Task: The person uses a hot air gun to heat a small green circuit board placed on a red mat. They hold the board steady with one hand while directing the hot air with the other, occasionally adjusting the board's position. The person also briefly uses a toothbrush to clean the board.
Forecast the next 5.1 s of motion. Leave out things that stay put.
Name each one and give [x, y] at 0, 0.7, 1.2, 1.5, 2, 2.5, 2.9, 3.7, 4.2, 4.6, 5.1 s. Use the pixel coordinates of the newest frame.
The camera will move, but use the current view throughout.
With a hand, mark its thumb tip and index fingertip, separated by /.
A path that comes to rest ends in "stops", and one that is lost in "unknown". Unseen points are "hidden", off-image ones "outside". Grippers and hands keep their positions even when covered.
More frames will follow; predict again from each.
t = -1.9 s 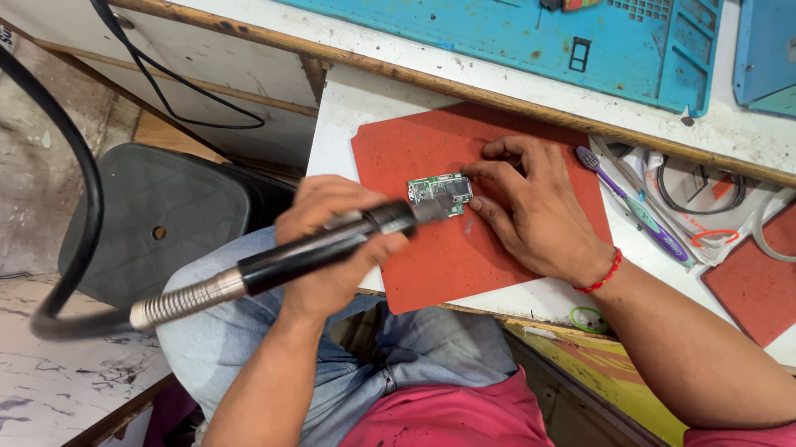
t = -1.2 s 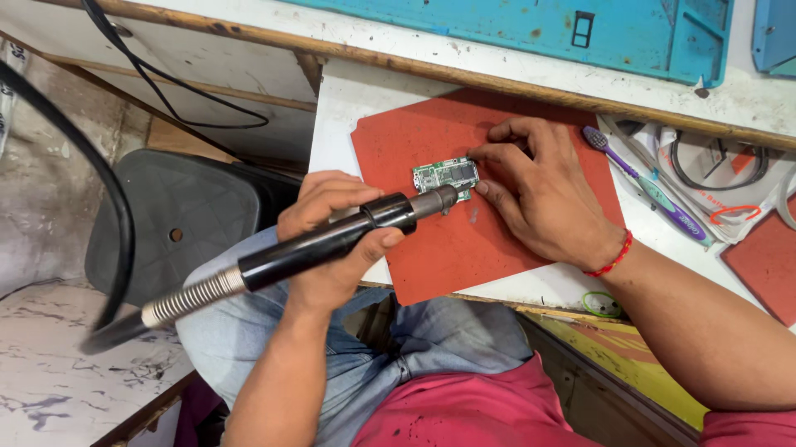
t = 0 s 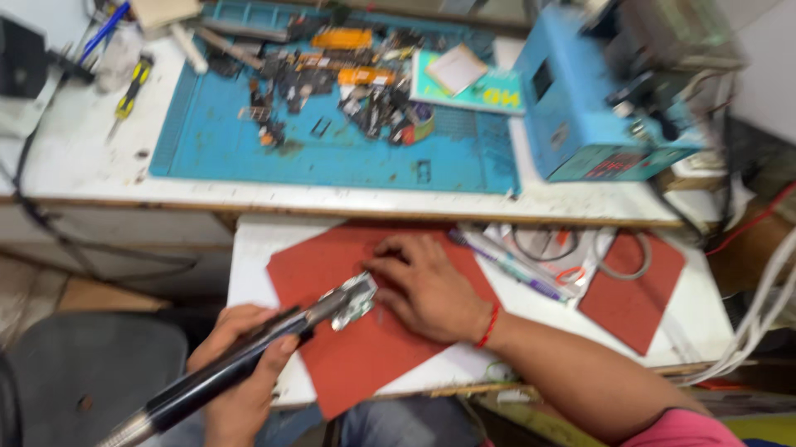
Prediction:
black hot air gun: [230, 368] [212, 368] [213, 369] [222, 375] [225, 375] [222, 375] [225, 375] [216, 371] [219, 371] [218, 377] [221, 365]
small green circuit board: [354, 302] [343, 310] [344, 307] [344, 303] [344, 290] [345, 296] [342, 291] [346, 294] [348, 297] [348, 288] [347, 298]
left hand: [300, 341]/[281, 320] [286, 325]/[261, 316] [299, 332]/[269, 312] [303, 339]/[277, 318] [307, 342]/[282, 319] [306, 338]/[279, 317] [309, 339]/[282, 318] [303, 333]/[276, 315] [303, 330]/[273, 313] [303, 340]/[273, 323] [306, 334]/[276, 313]
right hand: [380, 295]/[365, 263] [377, 305]/[363, 279] [374, 304]/[359, 278] [372, 300]/[359, 272] [373, 294]/[358, 266] [374, 294]/[359, 266] [374, 294]/[358, 265] [377, 291]/[361, 265] [377, 293]/[361, 267] [379, 286]/[365, 261] [377, 298]/[362, 270]

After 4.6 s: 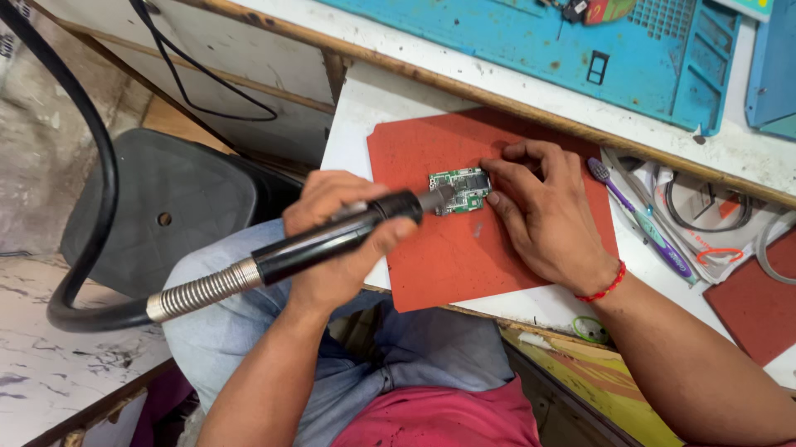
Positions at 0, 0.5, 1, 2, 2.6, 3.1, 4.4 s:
black hot air gun: [321, 242] [327, 231] [315, 222] [325, 230] [306, 226] [314, 225] [317, 239]
left hand: [413, 232]/[383, 204] [419, 227]/[390, 195] [412, 210]/[384, 185] [417, 221]/[389, 195] [396, 211]/[369, 181] [405, 215]/[378, 183] [406, 226]/[382, 195]

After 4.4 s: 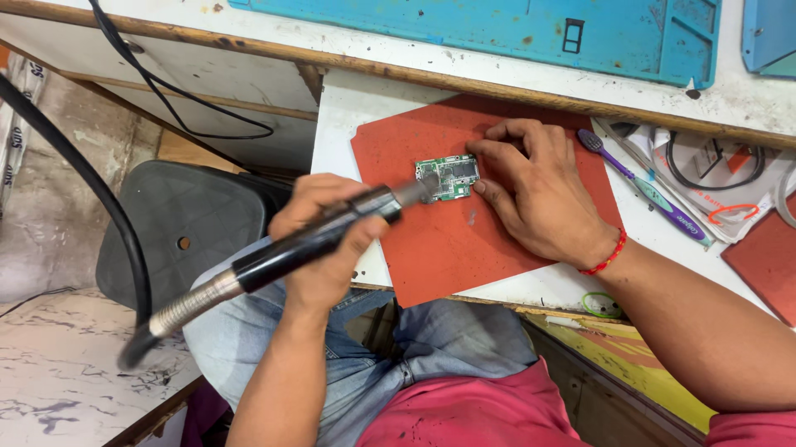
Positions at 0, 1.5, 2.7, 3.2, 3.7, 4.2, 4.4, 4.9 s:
black hot air gun: [303, 243] [326, 253] [322, 248] [315, 245] [316, 248] [320, 248] [307, 242] [293, 244]
small green circuit board: [446, 178] [445, 184] [443, 198] [444, 202] [449, 187] [457, 174] stops
left hand: [389, 221]/[364, 194] [417, 249]/[388, 209] [407, 235]/[378, 197] [399, 226]/[370, 194] [402, 231]/[373, 198] [403, 227]/[376, 200] [386, 220]/[362, 196] [375, 218]/[354, 195]
right hand: [480, 187]/[473, 150] [480, 189]/[467, 157] [475, 202]/[467, 167] [475, 203]/[464, 170] [471, 221]/[464, 150] [474, 201]/[475, 149] [477, 203]/[475, 150] [488, 198]/[474, 153]

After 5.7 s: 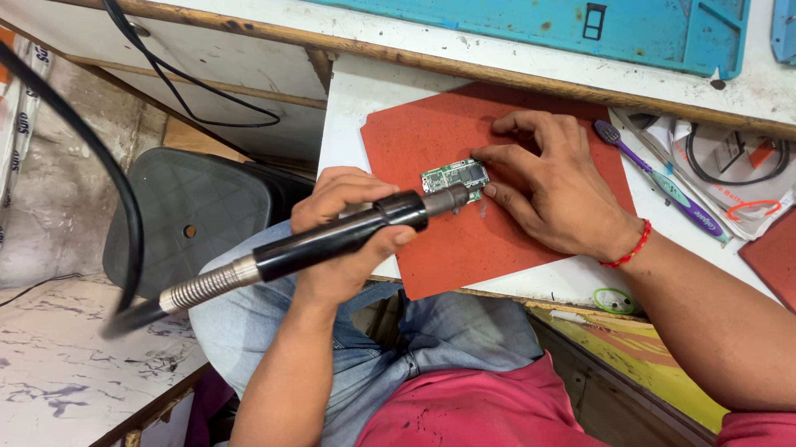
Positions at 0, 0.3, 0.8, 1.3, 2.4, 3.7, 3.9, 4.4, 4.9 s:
black hot air gun: [326, 241] [318, 236] [320, 233] [415, 219] outside hidden hidden hidden hidden
small green circuit board: [454, 179] [454, 193] [455, 193] [447, 174] [447, 174] [450, 194] stops
purple and teal toothbrush: [662, 181] [662, 181] [662, 181] [662, 181] [662, 181] [439, 206] [449, 217] [489, 197] hidden
left hand: [413, 227]/[385, 193] [406, 222]/[379, 186] [408, 220]/[381, 184] [362, 224]/[365, 195] outside [443, 233]/[413, 195] stops
right hand: [489, 190]/[480, 156] [487, 197]/[477, 161] [489, 197]/[485, 151] [493, 210]/[476, 158] [518, 182]/[525, 146] [485, 241]/[450, 201] [490, 238]/[464, 198] [530, 214]/[488, 184] [501, 231]/[461, 189]

